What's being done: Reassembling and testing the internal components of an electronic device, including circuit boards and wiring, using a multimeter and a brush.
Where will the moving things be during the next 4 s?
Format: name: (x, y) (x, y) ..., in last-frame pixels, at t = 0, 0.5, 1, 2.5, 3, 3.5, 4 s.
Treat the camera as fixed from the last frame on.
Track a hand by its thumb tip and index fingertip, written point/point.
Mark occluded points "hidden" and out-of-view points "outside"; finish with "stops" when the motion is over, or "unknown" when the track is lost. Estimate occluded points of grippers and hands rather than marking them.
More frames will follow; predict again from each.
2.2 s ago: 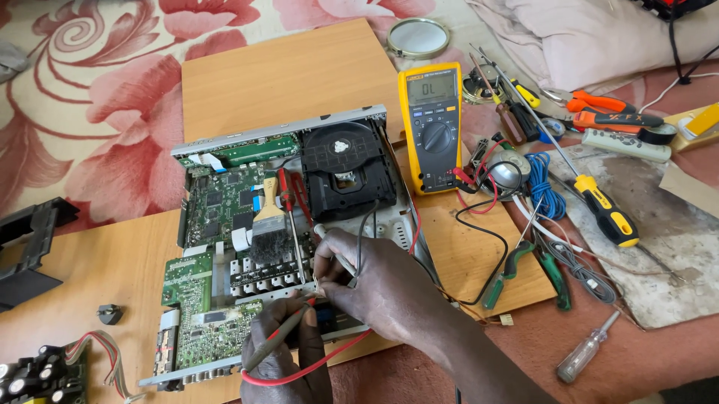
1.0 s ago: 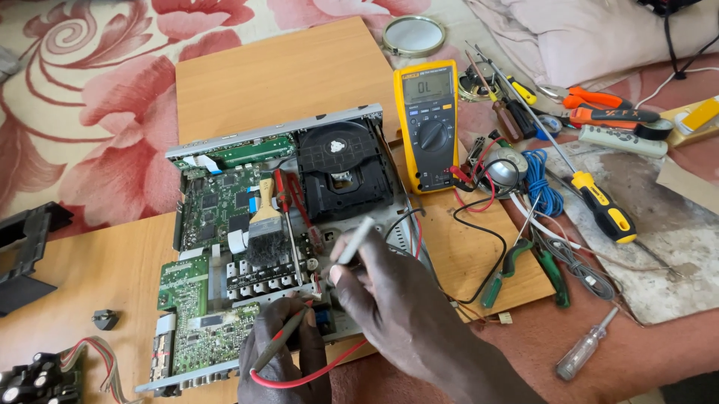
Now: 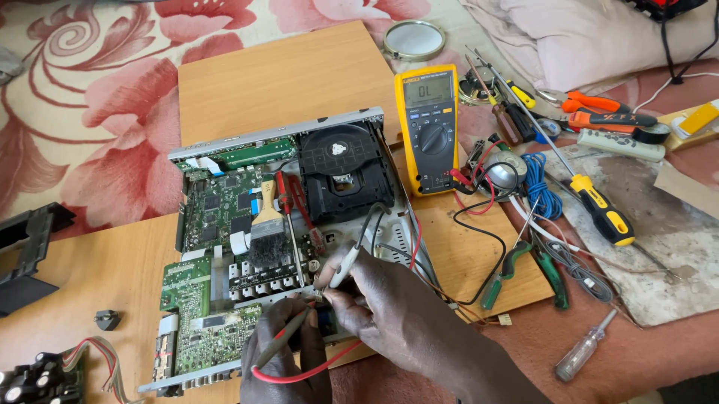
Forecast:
grey test probe with black lead: (343, 269) (345, 264) (343, 262) (347, 251) stops
right hand: (345, 304)/(327, 283) (339, 297)/(332, 277) (337, 297)/(330, 276) (331, 287)/(335, 268) stops

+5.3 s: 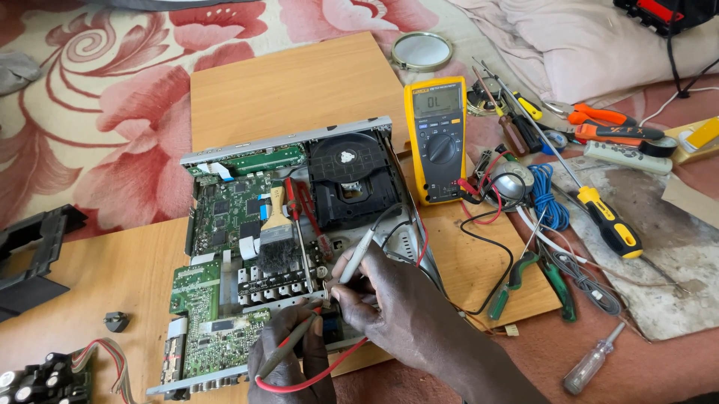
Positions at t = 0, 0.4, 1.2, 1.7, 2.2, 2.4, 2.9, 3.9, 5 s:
grey test probe with black lead: (355, 258) (355, 257) (349, 267) (355, 260) (339, 281) (339, 286) (342, 275) (349, 274) (354, 262)
right hand: (337, 293)/(341, 278) (337, 292)/(341, 275) (333, 299)/(338, 281) (332, 291)/(340, 274) (328, 307)/(329, 289) (334, 310)/(327, 293) (330, 303)/(330, 287) (331, 304)/(333, 286) (332, 296)/(339, 283)

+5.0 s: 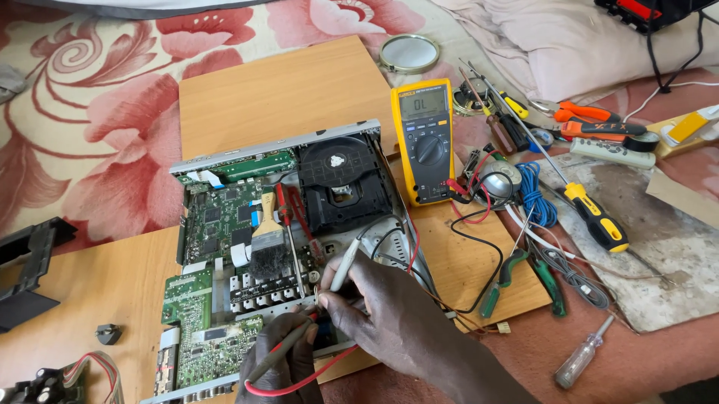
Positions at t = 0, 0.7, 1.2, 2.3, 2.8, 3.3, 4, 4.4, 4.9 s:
red-tipped test probe with red lead: (280, 351) (281, 346) (284, 345) (281, 345) (286, 324) (290, 303) (282, 304) (284, 305) (286, 300)
grey test probe with black lead: (344, 266) (343, 265) (344, 269) (329, 291) (330, 287) (338, 280) (339, 281) (340, 287) (332, 293)
right hand: (323, 301)/(329, 288) (323, 299)/(329, 285) (325, 300)/(327, 288) (321, 316)/(323, 302) (321, 314)/(318, 299) (329, 309)/(321, 299) (330, 308)/(323, 297) (326, 309)/(320, 299) (317, 316)/(314, 306)

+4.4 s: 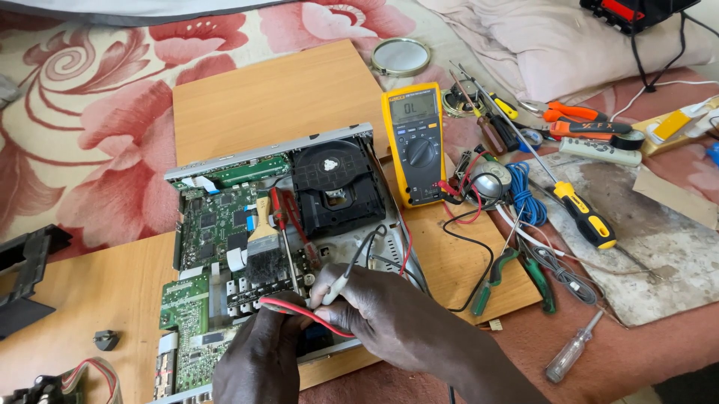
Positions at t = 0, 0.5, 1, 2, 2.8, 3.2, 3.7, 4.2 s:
red-tipped test probe with red lead: (281, 307) (283, 302) (283, 302) (276, 319) (279, 327) (287, 359) (277, 360) (298, 358)
grey test probe with black lead: (335, 288) (328, 295) (328, 296) (346, 270) (353, 252) (347, 264) (333, 275) (339, 267)
left hand: (305, 319)/(296, 301) (299, 325)/(296, 302) (299, 322)/(296, 306) (300, 325)/(297, 307) (303, 324)/(299, 312) (303, 330)/(296, 321) (294, 328)/(284, 327) (318, 331)/(304, 321)
right hand: (322, 310)/(316, 301) (313, 317)/(309, 307) (310, 319)/(309, 309) (319, 300)/(318, 297) (347, 271)/(334, 275) (344, 297)/(334, 297) (326, 291)/(321, 297) (326, 295)/(315, 297)

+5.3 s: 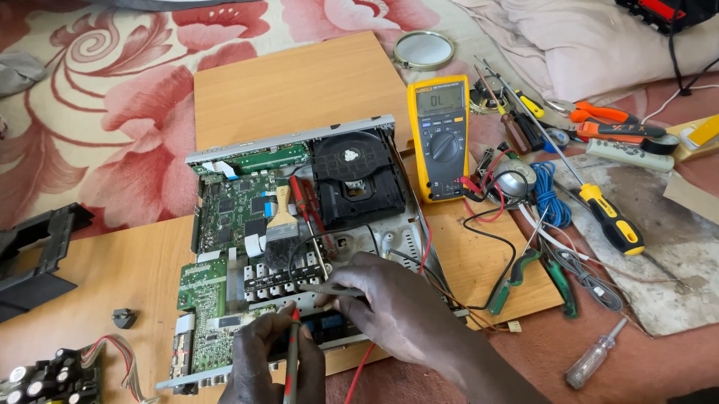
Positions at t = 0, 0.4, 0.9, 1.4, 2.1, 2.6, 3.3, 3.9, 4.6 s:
red-tipped test probe with red lead: (292, 357) (297, 361) (281, 357) (267, 357) (280, 354) (283, 354) (293, 352) (289, 349) (228, 351)
grey test probe with black lead: (335, 291) (338, 285) (342, 272) (350, 265) (352, 261) (371, 246) (373, 239) (400, 230) (409, 207)
left hand: (304, 333)/(290, 321) (314, 334)/(305, 321) (285, 328)/(274, 322) (270, 325)/(258, 322) (283, 320)/(272, 319) (288, 318)/(273, 317) (299, 318)/(286, 315) (311, 322)/(294, 302) (239, 319)/(249, 322)
right hand: (335, 302)/(325, 292) (340, 300)/(326, 303) (341, 290)/(343, 285) (351, 292)/(347, 282) (343, 290)/(349, 273) (360, 287)/(350, 267) (340, 272)/(346, 270) (385, 219)/(357, 238) (396, 210)/(381, 223)

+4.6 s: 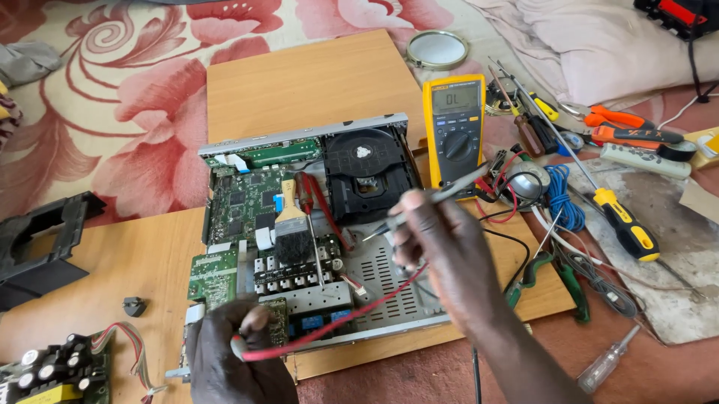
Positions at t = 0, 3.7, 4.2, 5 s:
grey test probe with black lead: (427, 203) hidden hidden (397, 222)
right hand: (414, 206)/(397, 219) (458, 148)/(463, 137) (456, 147)/(461, 136) (380, 233)/(360, 206)

